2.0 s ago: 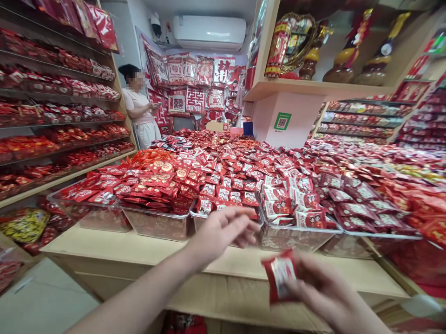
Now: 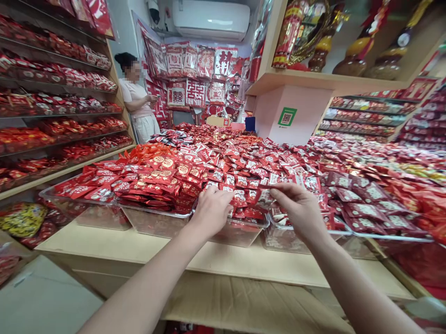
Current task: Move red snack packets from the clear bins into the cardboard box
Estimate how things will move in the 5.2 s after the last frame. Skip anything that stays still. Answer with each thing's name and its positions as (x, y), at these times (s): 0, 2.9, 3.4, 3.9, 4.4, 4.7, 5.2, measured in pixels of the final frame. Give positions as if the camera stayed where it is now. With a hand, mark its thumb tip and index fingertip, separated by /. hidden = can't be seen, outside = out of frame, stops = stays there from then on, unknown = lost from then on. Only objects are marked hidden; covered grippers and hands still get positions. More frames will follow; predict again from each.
red snack packet with white label: (266, 199) (246, 212) stops
red snack packet with white label: hidden hidden (268, 225) (271, 233) (275, 245) stops
left hand: (231, 205)/(238, 195) (287, 268)/(304, 266) (282, 236)/(282, 231) (274, 223)/(282, 230) (266, 226)/(291, 261) (282, 237)/(283, 253) (283, 241)/(283, 254)

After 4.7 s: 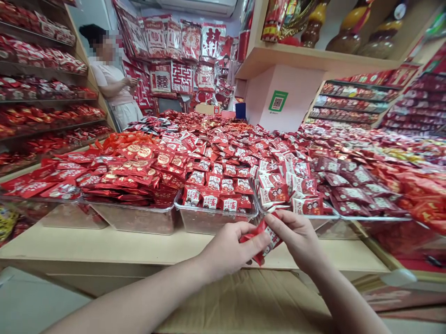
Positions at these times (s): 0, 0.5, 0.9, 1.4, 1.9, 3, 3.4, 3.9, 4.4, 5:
red snack packet with white label: (263, 240) (265, 238) (260, 189) (244, 202) (245, 204) (245, 192) (245, 202) (259, 184) (244, 203) (242, 204)
left hand: (268, 229)/(269, 244) (269, 232)/(270, 245) (230, 195)/(228, 193) (225, 195)/(221, 199) (222, 195)/(220, 199) (234, 198)/(236, 184) (254, 208)/(253, 203) (232, 197)/(236, 187) (222, 196)/(223, 199) (223, 198)/(226, 195)
right hand: (266, 218)/(269, 233) (266, 223)/(265, 232) (264, 190)/(261, 191) (246, 194)/(238, 195) (244, 198)/(239, 201) (252, 191)/(247, 193) (257, 194)/(253, 197) (265, 186)/(261, 186) (246, 198)/(238, 202) (243, 200)/(239, 193)

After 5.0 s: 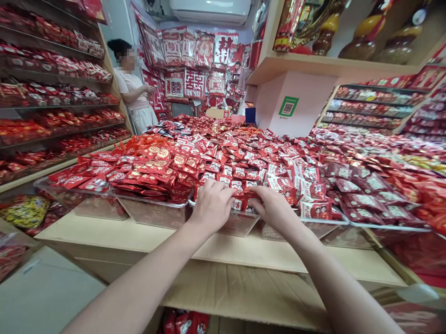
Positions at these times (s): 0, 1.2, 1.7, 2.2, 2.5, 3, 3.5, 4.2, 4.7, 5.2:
red snack packet with white label: hidden hidden hidden hidden (274, 219) (261, 225) (259, 227) (258, 227) (261, 226) (266, 243)

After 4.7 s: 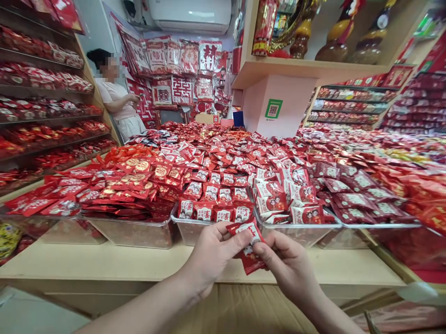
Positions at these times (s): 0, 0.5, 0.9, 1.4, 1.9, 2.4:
red snack packet with white label: (249, 246) (255, 267) (258, 252) (261, 261) (205, 179) (196, 179)
left hand: (253, 232)/(255, 233) (268, 260)/(260, 250) (269, 263)/(255, 231) (265, 268)/(255, 228) (172, 198)/(183, 181) (180, 204)/(188, 186)
right hand: (255, 246)/(263, 262) (263, 241)/(257, 245) (265, 230)/(263, 244) (264, 239)/(263, 238) (209, 165)/(212, 172) (194, 182)/(195, 185)

